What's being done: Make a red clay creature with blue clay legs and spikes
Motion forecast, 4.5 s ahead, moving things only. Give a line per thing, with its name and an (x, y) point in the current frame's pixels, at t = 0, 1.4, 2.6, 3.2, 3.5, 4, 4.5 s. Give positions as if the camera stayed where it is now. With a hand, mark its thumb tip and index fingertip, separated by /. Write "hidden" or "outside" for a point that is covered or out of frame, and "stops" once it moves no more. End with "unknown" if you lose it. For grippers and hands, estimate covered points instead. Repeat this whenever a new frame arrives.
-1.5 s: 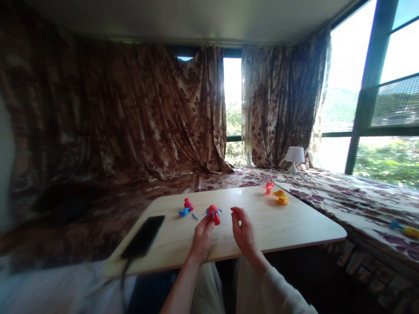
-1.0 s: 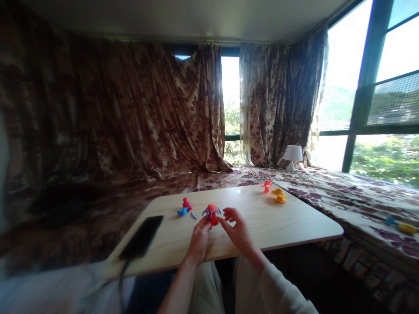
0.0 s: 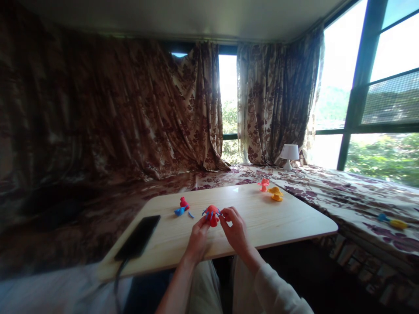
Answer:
left hand: (212, 220)/(216, 215) (211, 219)/(212, 212) (215, 220)/(210, 216) (210, 215)/(209, 208) (209, 214)/(209, 212) stops
right hand: (222, 217)/(220, 217) (222, 217)/(220, 217) (215, 225)/(214, 223) (214, 221)/(213, 224) (214, 221)/(215, 225) (214, 222)/(217, 226) (215, 224)/(218, 227)

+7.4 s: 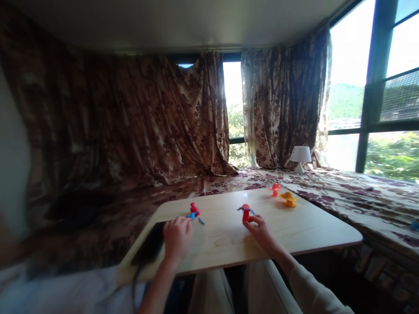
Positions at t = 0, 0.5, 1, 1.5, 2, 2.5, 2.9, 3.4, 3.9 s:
left hand: (190, 222)/(193, 221) (167, 230)/(157, 228) (142, 239)/(150, 230) (138, 230)/(149, 224) (124, 260)/(143, 244) (129, 260)/(146, 249) (140, 257)/(157, 246) (123, 259)/(141, 248) (155, 254)/(139, 236)

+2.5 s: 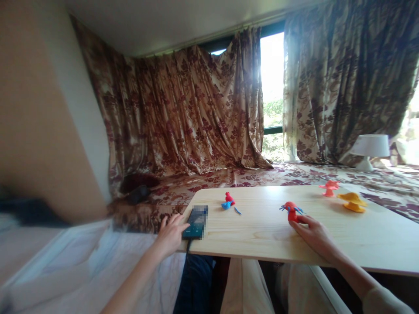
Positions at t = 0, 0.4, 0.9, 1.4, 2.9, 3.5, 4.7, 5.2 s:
red clay creature with blue spikes: (291, 211) (291, 212) (291, 211) (291, 211) (280, 208) (359, 214) (387, 215) (384, 214)
left hand: (178, 232)/(190, 226) (187, 231)/(199, 225) (176, 230)/(187, 224) (199, 231)/(185, 214) (285, 215)/(288, 214) (284, 219)/(279, 212) (286, 222)/(284, 219) (286, 222)/(285, 220)
right hand: (291, 220)/(290, 224) (291, 221)/(290, 224) (290, 221)/(290, 223) (290, 220)/(290, 223) (286, 222)/(280, 216) (355, 222)/(350, 220) (385, 221)/(388, 220) (386, 222)/(387, 222)

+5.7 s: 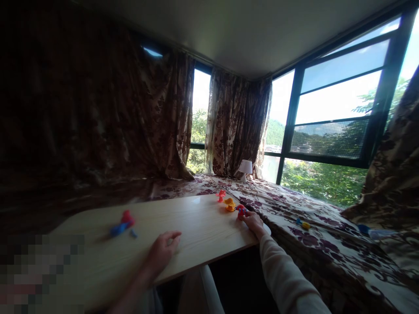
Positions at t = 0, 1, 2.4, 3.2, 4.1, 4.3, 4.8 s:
red clay creature with blue spikes: (241, 212) (241, 212) (212, 210) (179, 213) stops
left hand: (180, 237)/(182, 234) (180, 236)/(182, 234) (180, 236)/(184, 229) (174, 230)/(177, 217) (166, 236)/(177, 219) (166, 238)/(178, 219) (168, 234)/(176, 221)
right hand: (240, 215)/(242, 216) (249, 221)/(248, 216) (212, 218)/(212, 218) (182, 230)/(175, 216) (179, 230)/(171, 219) stops

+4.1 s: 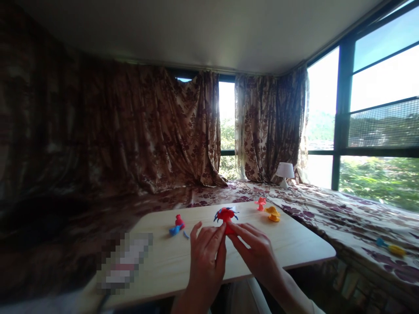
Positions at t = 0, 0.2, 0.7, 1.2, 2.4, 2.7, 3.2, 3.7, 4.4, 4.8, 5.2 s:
red clay creature with blue spikes: (227, 218) (227, 219) (226, 218) (226, 219) (213, 226) (215, 231) (212, 230) (217, 221) (214, 231) (214, 231) (211, 229)
left hand: (220, 239)/(229, 224) (220, 241)/(229, 224) (222, 237)/(228, 226) (222, 238)/(228, 226) (214, 233)/(218, 229) (215, 236)/(216, 233) (217, 237)/(214, 237) (222, 225)/(221, 225) (217, 238)/(217, 231) stops
right hand: (230, 234)/(223, 224) (230, 236)/(223, 222) (232, 235)/(225, 223) (231, 236)/(223, 222) (224, 240)/(217, 232) (244, 245)/(236, 241) (246, 248)/(242, 247) (239, 238)/(235, 237) (218, 231)/(219, 245) (220, 230)/(218, 245) (222, 228)/(218, 244)

